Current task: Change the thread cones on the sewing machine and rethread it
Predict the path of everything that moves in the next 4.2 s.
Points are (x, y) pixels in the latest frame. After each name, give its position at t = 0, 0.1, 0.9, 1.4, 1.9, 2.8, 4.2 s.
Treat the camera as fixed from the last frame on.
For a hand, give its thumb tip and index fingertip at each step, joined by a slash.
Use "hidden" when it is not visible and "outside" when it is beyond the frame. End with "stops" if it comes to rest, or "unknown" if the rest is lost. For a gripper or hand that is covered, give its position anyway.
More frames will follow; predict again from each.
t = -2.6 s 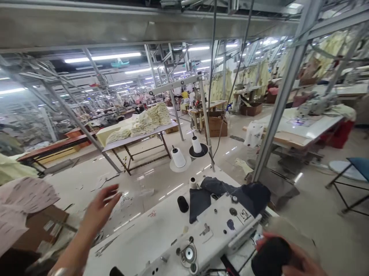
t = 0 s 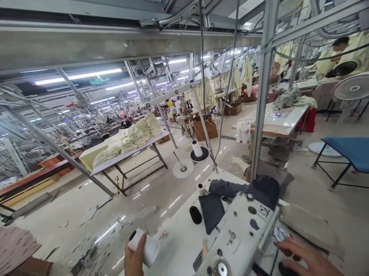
large white thread cone: (145, 247) (150, 248) (158, 230) (174, 239) stops
slim white thread cone: (197, 149) (197, 149) (197, 149) (197, 149) (197, 149) (197, 147) (194, 141)
left hand: (146, 230)/(142, 231) (148, 232)/(144, 233) (161, 216)/(154, 217) (177, 234)/(168, 232) unknown

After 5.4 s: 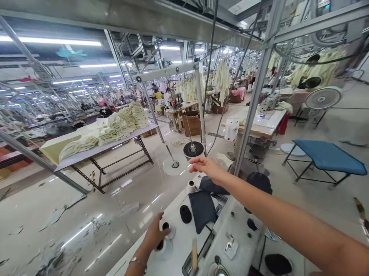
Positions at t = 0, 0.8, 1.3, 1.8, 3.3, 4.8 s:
black thread cone: (278, 264) (278, 264) (301, 225) (231, 134) (192, 145) (199, 141)
right hand: (192, 165)/(190, 164) (286, 252)/(274, 238) (310, 228)/(302, 207) (235, 133)/(230, 121) (193, 146)/(193, 145) (209, 187)/(212, 188)

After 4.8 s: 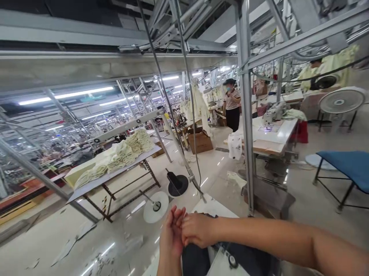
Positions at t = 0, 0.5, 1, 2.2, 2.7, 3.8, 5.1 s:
left hand: (173, 209)/(175, 208) (151, 250)/(156, 254) outside (123, 208)/(120, 220) (102, 221)/(104, 211) (116, 198)/(123, 194) (132, 194)/(129, 190)
right hand: (183, 244)/(188, 246) (169, 253)/(138, 255) (151, 249)/(147, 245) outside (113, 230)/(86, 194) (124, 190)/(134, 190) (133, 190)/(135, 190)

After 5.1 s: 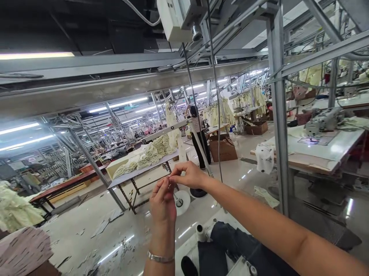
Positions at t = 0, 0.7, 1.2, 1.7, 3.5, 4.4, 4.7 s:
black thread cone: (189, 267) (189, 267) (189, 267) (189, 267) (168, 176) (166, 202) (166, 202)
left hand: (171, 181)/(167, 179) (163, 187)/(159, 188) (132, 222)/(128, 221) (124, 206)/(106, 197) (106, 259)/(113, 259) (106, 263)/(116, 262) (103, 271)/(111, 267)
right hand: (169, 180)/(170, 180) (175, 181)/(177, 183) (195, 197)/(190, 194) (200, 233)/(196, 223) (168, 169)/(172, 161) (160, 236)/(159, 238) unknown

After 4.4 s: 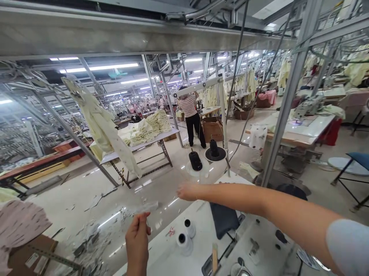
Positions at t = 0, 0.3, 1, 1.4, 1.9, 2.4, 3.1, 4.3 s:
left hand: (144, 213)/(148, 214) (143, 219)/(144, 218) (123, 241)/(124, 246) (125, 253)/(123, 234) (83, 252)/(91, 251) (147, 214)/(146, 198) (144, 193)/(145, 196) (155, 185)/(155, 185)

